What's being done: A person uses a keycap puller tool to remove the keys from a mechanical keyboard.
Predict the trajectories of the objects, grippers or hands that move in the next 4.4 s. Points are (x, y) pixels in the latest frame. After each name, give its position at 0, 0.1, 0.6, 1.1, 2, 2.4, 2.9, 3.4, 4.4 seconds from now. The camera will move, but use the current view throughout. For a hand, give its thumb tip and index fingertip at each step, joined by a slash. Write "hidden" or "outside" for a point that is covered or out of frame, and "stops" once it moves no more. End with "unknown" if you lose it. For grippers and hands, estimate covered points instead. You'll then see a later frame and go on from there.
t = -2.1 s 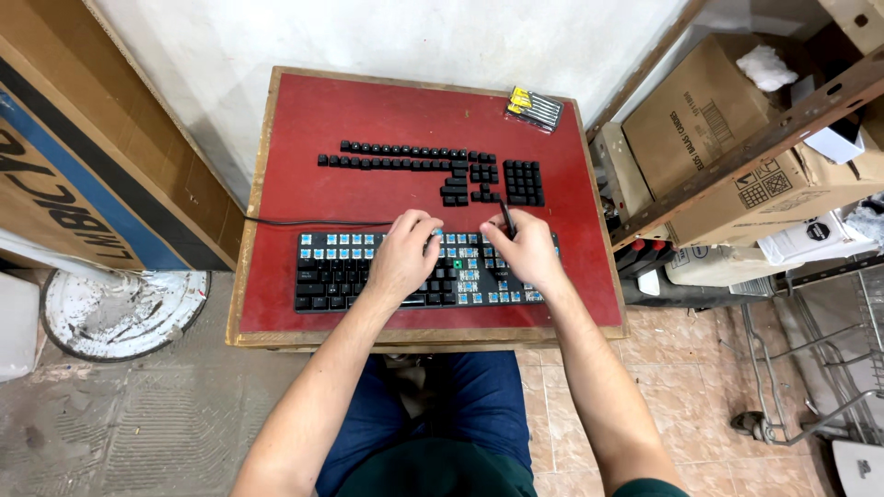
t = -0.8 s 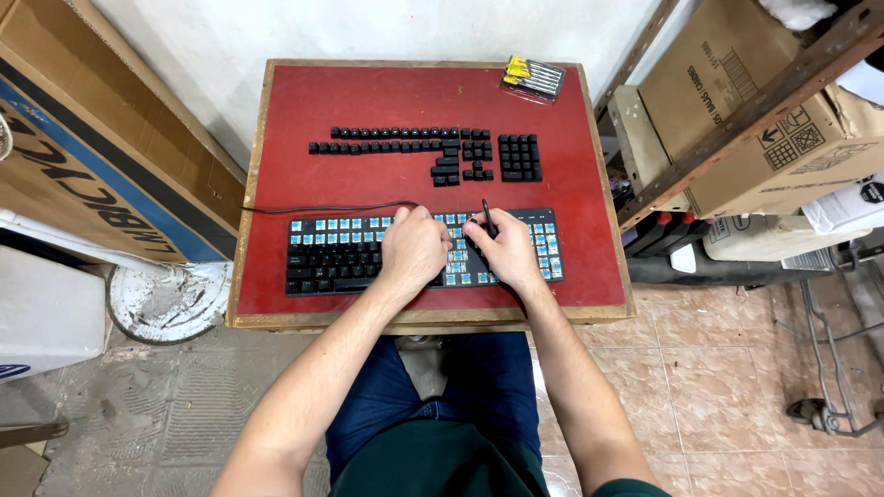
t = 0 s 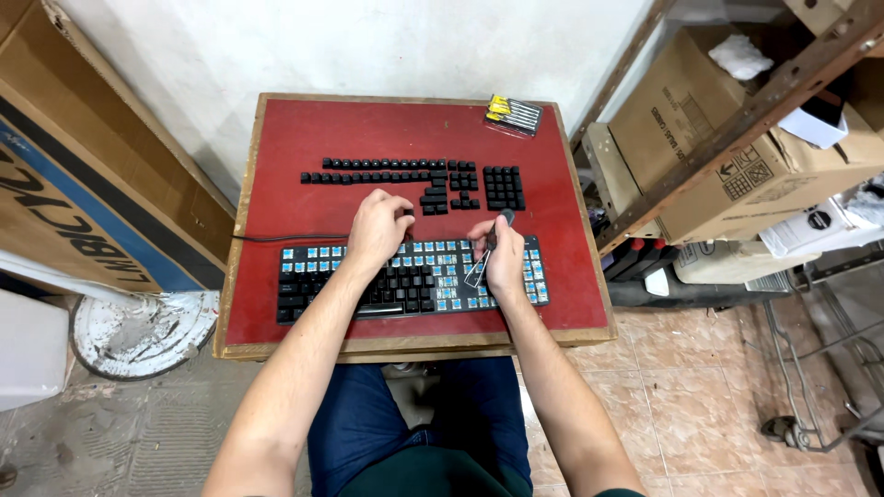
black wire keycap puller: (492, 243) (489, 245) (490, 240) (490, 239) (486, 241) (446, 250) (428, 254) (429, 254) (436, 217)
black keycap: (407, 213) (403, 206) (413, 189) (422, 184) stops
left hand: (410, 220)/(409, 209) (406, 215)/(406, 205) (410, 192)/(410, 189) (415, 186)/(418, 186) (418, 196)/(418, 197) (397, 232)/(399, 230) (399, 236)/(400, 235) (399, 236)/(400, 236) (403, 240)/(406, 226)
right hand: (502, 215)/(471, 234) (500, 218)/(471, 242) (502, 218)/(476, 243) (500, 216)/(474, 242) (500, 220)/(473, 243) (430, 251)/(431, 248) (414, 261)/(413, 256) (415, 262)/(415, 259) (429, 213)/(419, 224)

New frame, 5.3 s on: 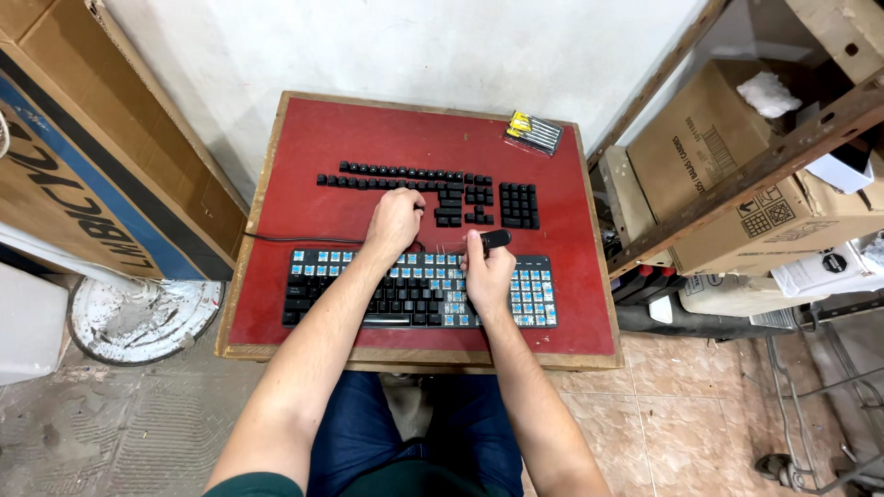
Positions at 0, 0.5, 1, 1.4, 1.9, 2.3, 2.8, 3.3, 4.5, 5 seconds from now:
black wire keycap puller: (481, 243) (481, 243) (477, 244) (455, 265) (428, 269) (447, 249) (447, 234) (454, 234) (478, 236) (478, 236)
black keycap: (420, 208) (429, 197) stops
black keycap: hidden hidden hidden hidden hidden (419, 260) (411, 249) (412, 245) (417, 205) (413, 201)
left hand: (420, 213)/(424, 207) (426, 202)/(428, 196) (430, 202)/(430, 196) (415, 244)/(412, 242) (414, 245)/(409, 247) (413, 244)/(410, 245) (419, 261)/(424, 238) (417, 253)/(419, 240) (417, 208)/(423, 206) (414, 209)/(411, 202)
right hand: (474, 233)/(462, 241) (474, 232)/(463, 243) (471, 234)/(459, 244) (441, 257)/(435, 265) (412, 276)/(414, 273) (427, 248)/(439, 270) (434, 229)/(430, 241) (442, 225)/(432, 239) (469, 226)/(457, 242) (469, 227)/(457, 242)

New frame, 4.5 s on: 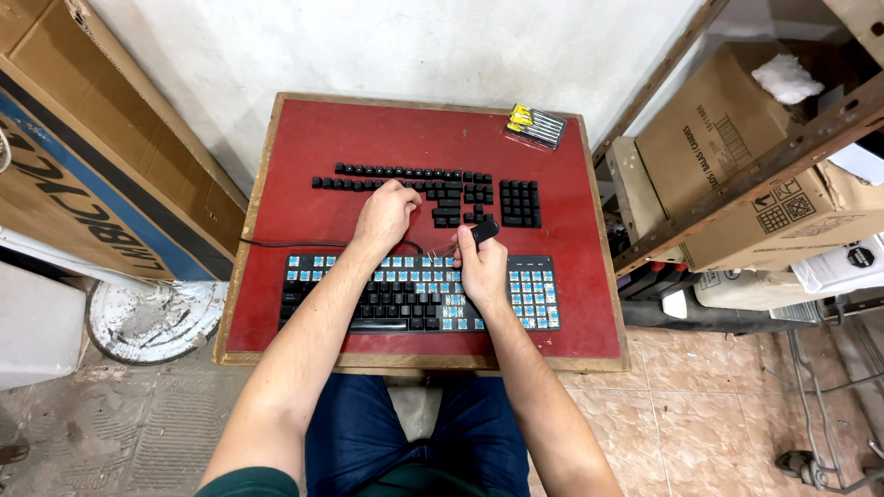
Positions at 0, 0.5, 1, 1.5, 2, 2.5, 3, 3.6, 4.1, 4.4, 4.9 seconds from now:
black wire keycap puller: (472, 236) (473, 237) (474, 237) (475, 237) (427, 272) (418, 272) (426, 259) (459, 244) (430, 241) (432, 241) (443, 241)
left hand: (413, 207)/(419, 205) (410, 208)/(407, 202) (415, 205)/(407, 201) (420, 205)/(411, 204) (400, 245)/(391, 249) (402, 245)/(392, 250) (402, 247)/(392, 253) (412, 280)/(414, 259) (409, 265)/(410, 252) (408, 266)/(408, 256) (399, 275)/(407, 259)
right hand: (463, 226)/(452, 242) (463, 227)/(452, 243) (463, 227)/(452, 242) (466, 227)/(451, 244) (410, 270)/(410, 271) (403, 276)/(407, 275) (408, 266)/(417, 277) (448, 240)/(435, 249) (412, 250)/(417, 246) (409, 256)/(418, 253) (424, 253)/(429, 245)

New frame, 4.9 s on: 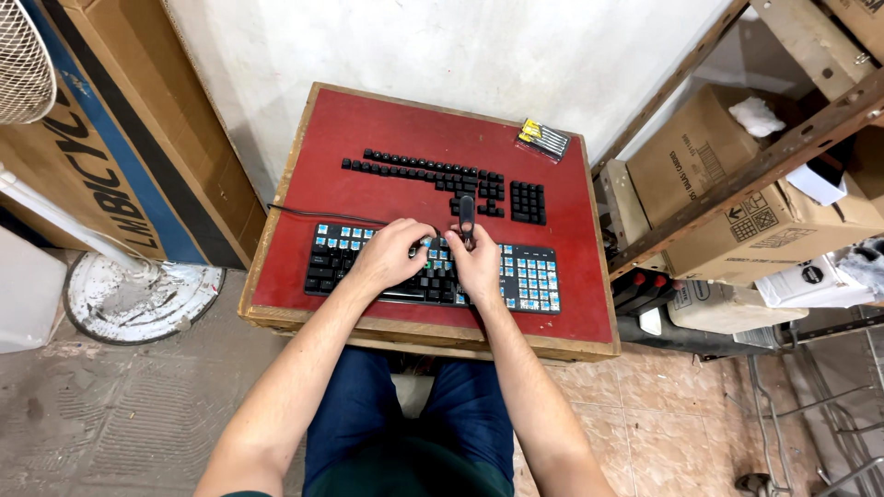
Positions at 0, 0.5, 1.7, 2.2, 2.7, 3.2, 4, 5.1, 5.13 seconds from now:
black wire keycap puller: (467, 224) (462, 225) (473, 224) (470, 226) (469, 225) (470, 221) (429, 243) (456, 220) (457, 219)
black keycap: (418, 244) hidden (426, 220) (428, 188) stops
left hand: (424, 250)/(434, 236) (423, 260)/(424, 254) (429, 227)/(431, 218) (428, 195)/(428, 189) (429, 192)/(425, 187) (423, 214)/(415, 213) (415, 230)/(407, 232) (419, 236)/(422, 223) (418, 236)/(422, 223)
right hand: (449, 232)/(453, 227) (444, 234)/(450, 227) (458, 229)/(454, 236) (456, 235)/(453, 241) (457, 232)/(453, 239) (471, 230)/(454, 237) (415, 254)/(419, 250) (434, 225)/(430, 221) (434, 224)/(430, 220)

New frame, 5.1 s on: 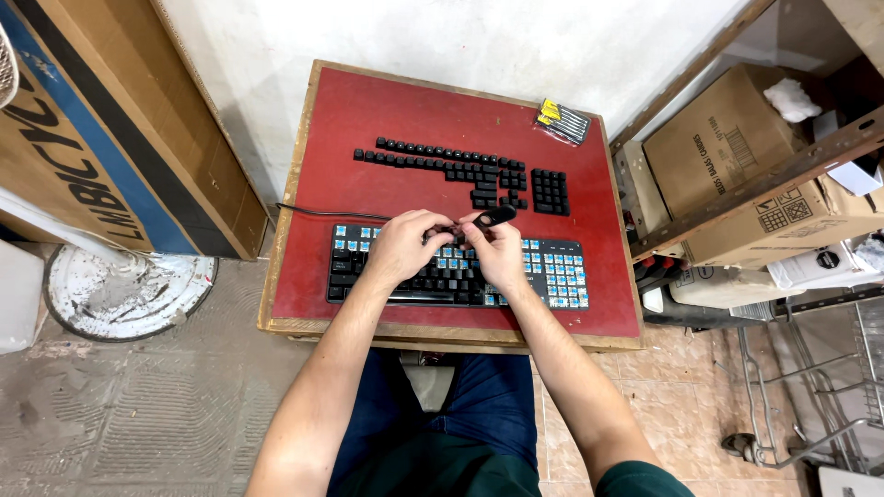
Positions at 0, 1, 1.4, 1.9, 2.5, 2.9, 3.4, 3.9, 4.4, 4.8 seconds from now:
black wire keycap puller: (488, 218) (499, 214) (499, 214) (500, 213) (497, 212) (498, 213) (498, 211) (497, 210) (496, 213) (474, 232)
black keycap: (453, 232) (440, 182) (436, 176) (431, 182) (423, 188) (414, 192) (435, 180) (442, 173) stops
left hand: (449, 238)/(452, 223) (441, 191)/(443, 185) (434, 184)/(430, 177) (431, 191)/(427, 182) (424, 186)/(426, 186) (408, 184)/(412, 185) (431, 187)/(431, 181) (437, 182)/(435, 177) (439, 182)/(437, 178) (423, 210)/(418, 212)
right hand: (464, 224)/(459, 219) (479, 214)/(473, 215) (479, 214)/(474, 216) (480, 214)/(475, 217) (480, 216)/(473, 220) (481, 216)/(474, 221) (480, 217)/(473, 222) (478, 215)/(472, 220) (476, 217)/(470, 222) (452, 239)/(450, 233)

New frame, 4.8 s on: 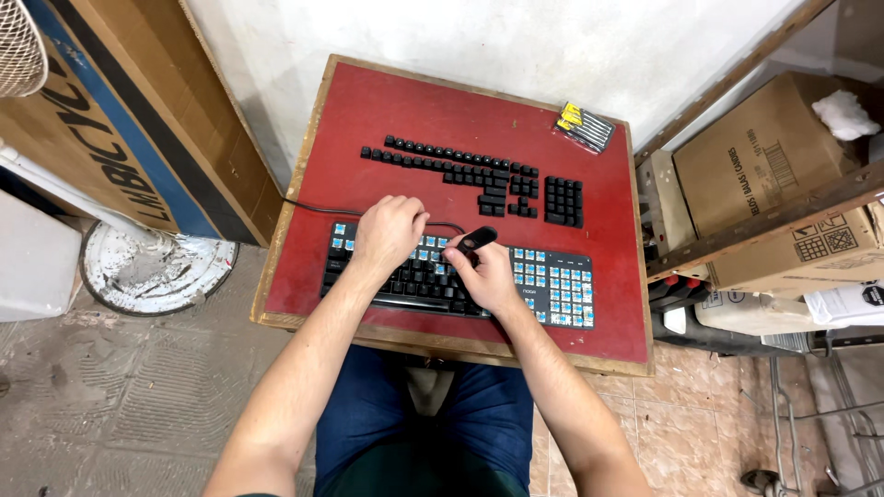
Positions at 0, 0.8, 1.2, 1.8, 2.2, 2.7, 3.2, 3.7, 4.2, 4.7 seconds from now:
black wire keycap puller: (470, 243) (449, 247) (447, 255) (484, 228) (481, 221) (466, 232) (470, 236) (490, 228) (497, 225) (505, 223)
black keycap: hidden hidden hidden (440, 230) (438, 230) (434, 232) (431, 231) (444, 208) (425, 182) (449, 217)
left hand: (423, 216)/(417, 217) (425, 221)/(417, 224) (428, 224)/(420, 224) (435, 242)/(440, 224) (434, 240)/(442, 225) (433, 245)/(435, 228) (430, 244)/(430, 227) (444, 219)/(445, 205) (425, 190)/(427, 182) (435, 201)/(445, 190)
right hand: (446, 249)/(446, 242) (432, 258)/(432, 255) (432, 259)/(429, 258) (466, 230)/(457, 232) (458, 224)/(451, 220) (453, 233)/(449, 226) (453, 235)/(452, 229) (476, 224)/(472, 223) (484, 221)/(474, 230) (492, 220)/(481, 228)

